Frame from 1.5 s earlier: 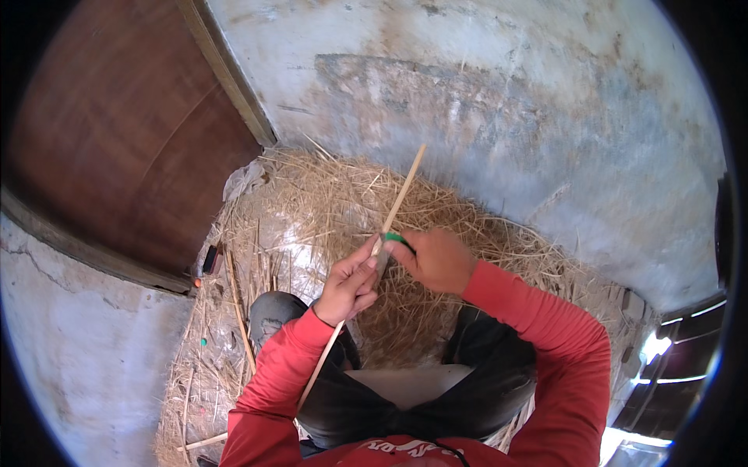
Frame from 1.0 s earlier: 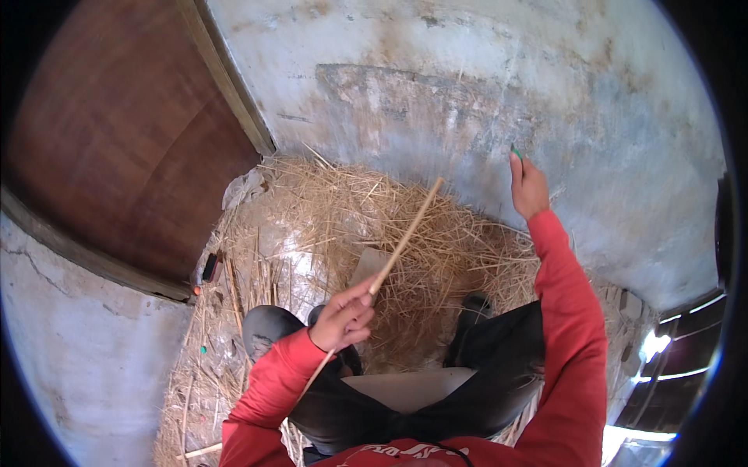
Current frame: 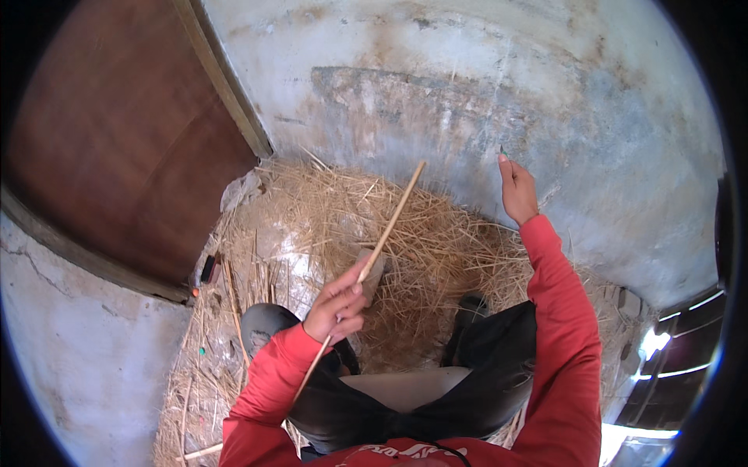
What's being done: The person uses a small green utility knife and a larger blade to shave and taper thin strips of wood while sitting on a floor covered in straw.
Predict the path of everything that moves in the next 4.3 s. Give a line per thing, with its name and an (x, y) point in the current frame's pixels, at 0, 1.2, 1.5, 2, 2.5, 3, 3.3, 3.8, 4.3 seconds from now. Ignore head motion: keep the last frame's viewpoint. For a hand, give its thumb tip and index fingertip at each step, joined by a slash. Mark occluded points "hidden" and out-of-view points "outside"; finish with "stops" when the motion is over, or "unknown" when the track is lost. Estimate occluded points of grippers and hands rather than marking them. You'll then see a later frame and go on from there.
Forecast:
thin wooden strip: (361, 278) (369, 268) (370, 274) (366, 274) (369, 268) (377, 267) (375, 262) stops
green utility knife: (504, 154) (434, 204) (420, 204) (396, 248) (467, 184) (424, 211) (413, 228) (393, 253) (480, 165)
left hand: (358, 288)/(369, 256) (379, 277)/(377, 242) (380, 285)/(381, 251) (373, 281)/(377, 250) (375, 277)/(378, 244) (376, 274)/(388, 250) (377, 267)/(384, 245) (371, 272)/(374, 247) (371, 274)/(383, 249)
right hand: (499, 156)/(501, 174) (428, 213)/(437, 218) (416, 211)/(425, 215) (395, 247)/(404, 248) (451, 187)/(453, 190) (403, 220)/(407, 216) (406, 237)/(410, 233) (389, 262)/(389, 248) (485, 166)/(478, 177)

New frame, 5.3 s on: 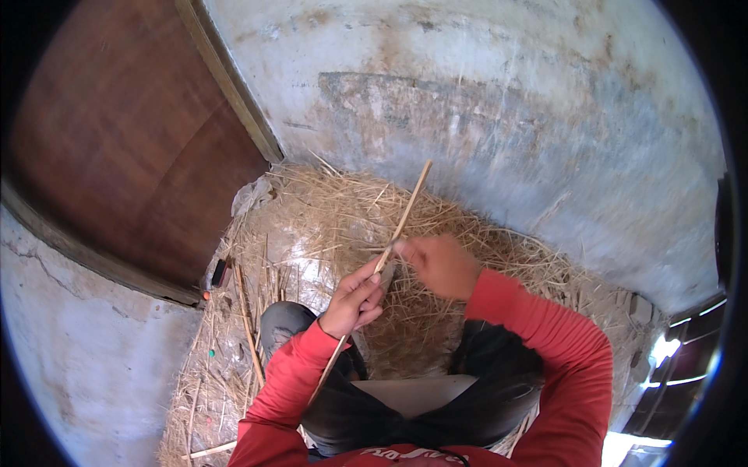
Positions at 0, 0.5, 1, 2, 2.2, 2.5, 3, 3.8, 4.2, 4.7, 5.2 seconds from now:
green utility knife: hidden hidden (425, 233) (420, 239) (426, 232) (424, 225) (396, 272) (394, 272) (393, 271) (386, 253) (402, 255)
left hand: (377, 277)/(390, 254) (383, 277)/(394, 252) (393, 284)/(394, 249) (387, 272)/(398, 251) (390, 274)/(404, 257) (388, 271)/(404, 259) (378, 270)/(388, 249) (389, 273)/(394, 261) (387, 273)/(387, 278) (378, 257)/(386, 267) (373, 260)/(379, 236)
right hand: (404, 237)/(417, 249) (405, 245)/(417, 264) (406, 243)/(422, 257) (401, 252)/(407, 250) (406, 243)/(406, 251) (414, 233)/(413, 245) (396, 286)/(406, 276) (402, 284)/(415, 280) (405, 278)/(416, 271) (396, 263)/(404, 254) (405, 272)/(411, 263)

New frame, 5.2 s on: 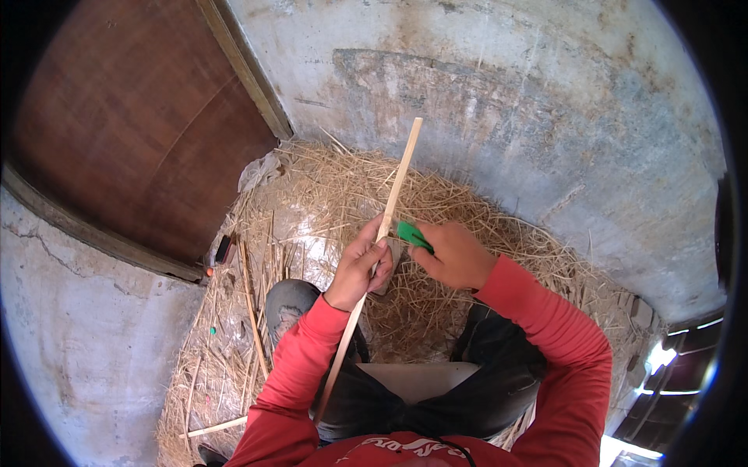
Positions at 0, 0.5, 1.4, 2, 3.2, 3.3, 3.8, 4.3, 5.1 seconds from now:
thin wooden strip: (378, 248) (382, 256) (388, 259) (395, 256) (391, 263) (394, 256) (390, 262) (380, 266) (392, 265)
green utility knife: (413, 236) (402, 253) (429, 199) (426, 209) (509, 156) (498, 165) (436, 216) (439, 213) (443, 209)
left hand: (383, 240)/(390, 216) (399, 251)/(404, 232) (400, 245)/(417, 249) (396, 248)/(414, 235) (398, 269)/(409, 247) (401, 261)/(410, 237) (404, 262)/(409, 234) (380, 272)/(393, 255) (403, 260)/(408, 236)
right hand: (416, 253)/(422, 245) (408, 268)/(421, 266) (421, 210)/(431, 213) (412, 217)/(421, 229) (504, 160)/(510, 190) (479, 181)/(493, 211) (424, 221)/(448, 237) (549, 159)/(549, 185) (436, 209)/(458, 224)

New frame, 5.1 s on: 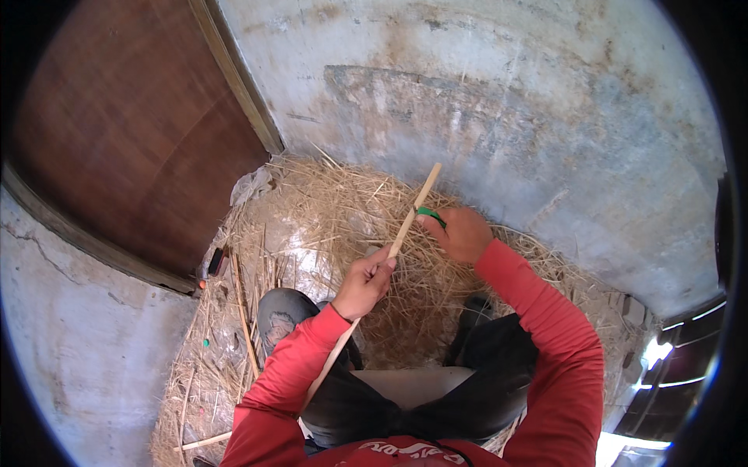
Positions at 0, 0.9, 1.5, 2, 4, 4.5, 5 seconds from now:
thin wooden strip: (383, 270) (381, 279) (375, 290) (374, 284) (355, 279) (363, 284) (319, 336)
green utility knife: (431, 216) (417, 248) (502, 178) (413, 252) (445, 201) (394, 259) (552, 205)
left hand: (394, 264)/(398, 243) (392, 281)/(395, 254) (384, 294)/(390, 267) (381, 287)/(387, 264) (359, 285)/(363, 257) (372, 289)/(375, 262) (319, 348)/(326, 316)
right hand: (424, 216)/(445, 230) (409, 256)/(430, 265) (498, 184)/(507, 208) (409, 255)/(430, 264) (438, 209)/(460, 236) (397, 258)/(418, 263) (527, 211)/(528, 219)

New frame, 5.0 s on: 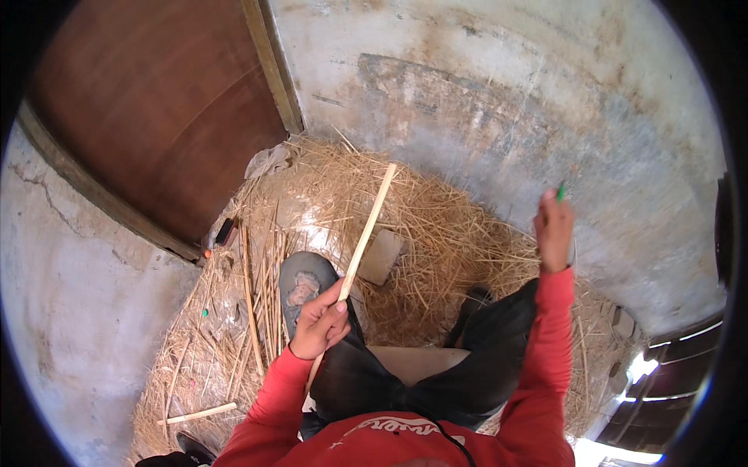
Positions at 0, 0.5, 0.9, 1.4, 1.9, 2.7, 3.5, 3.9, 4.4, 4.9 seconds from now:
thin wooden strip: (344, 294) (357, 362) (351, 398) (342, 370) (340, 377) (342, 374) (327, 366) (328, 356) (329, 356) (337, 359)
green utility knife: (560, 194) (408, 324) (427, 376) (430, 336) (388, 346) (372, 342) (430, 316) (400, 315) (433, 291) (403, 318)
left hand: (343, 306)/(352, 276) (357, 373)/(365, 339) (350, 400)/(356, 384) (345, 374)/(341, 357) (344, 386)/(342, 368) (345, 379)/(345, 361) (331, 372)/(328, 353) (334, 359)/(331, 340) (340, 355)/(334, 339) (346, 355)/(343, 342)
right hand: (539, 196)/(539, 205) (378, 333)/(370, 324) (398, 382)/(386, 374) (433, 343)/(424, 357) (389, 354)/(393, 361) (368, 347)/(379, 352) (420, 307)/(413, 314) (399, 323)/(402, 317) (417, 304)/(430, 291) (397, 325)/(399, 327)

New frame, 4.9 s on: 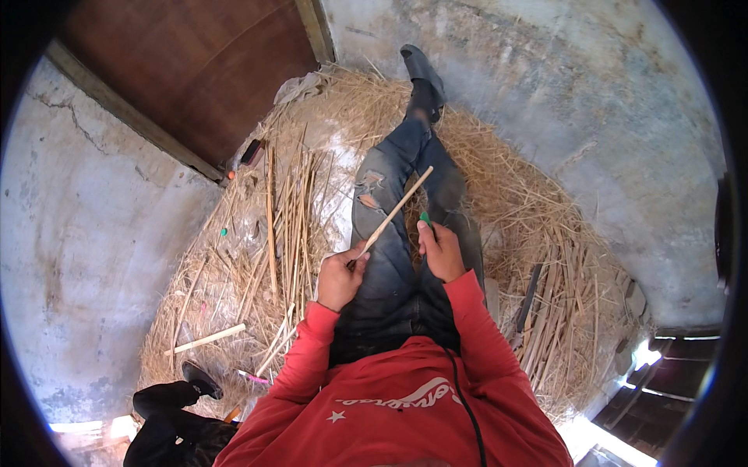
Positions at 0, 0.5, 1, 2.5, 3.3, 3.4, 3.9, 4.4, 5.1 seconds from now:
thin wooden strip: (355, 260) (349, 263) (345, 260) (347, 270) (335, 278) (349, 268) (357, 272) (322, 300) (338, 231)
green utility knife: (427, 222) (596, 432) hidden (381, 256) (501, 154) (450, 185) (385, 253) (380, 257) (494, 151)
left hand: (365, 256)/(363, 243) (359, 258)/(355, 247) (358, 255)/(356, 244) (352, 274)/(357, 262) (337, 285)/(337, 269) (354, 273)/(354, 259) (363, 271)/(365, 259) (324, 308)/(326, 295) (343, 235)/(340, 224)
right hand: (420, 228)/(422, 233) (654, 424)/(638, 428) unknown

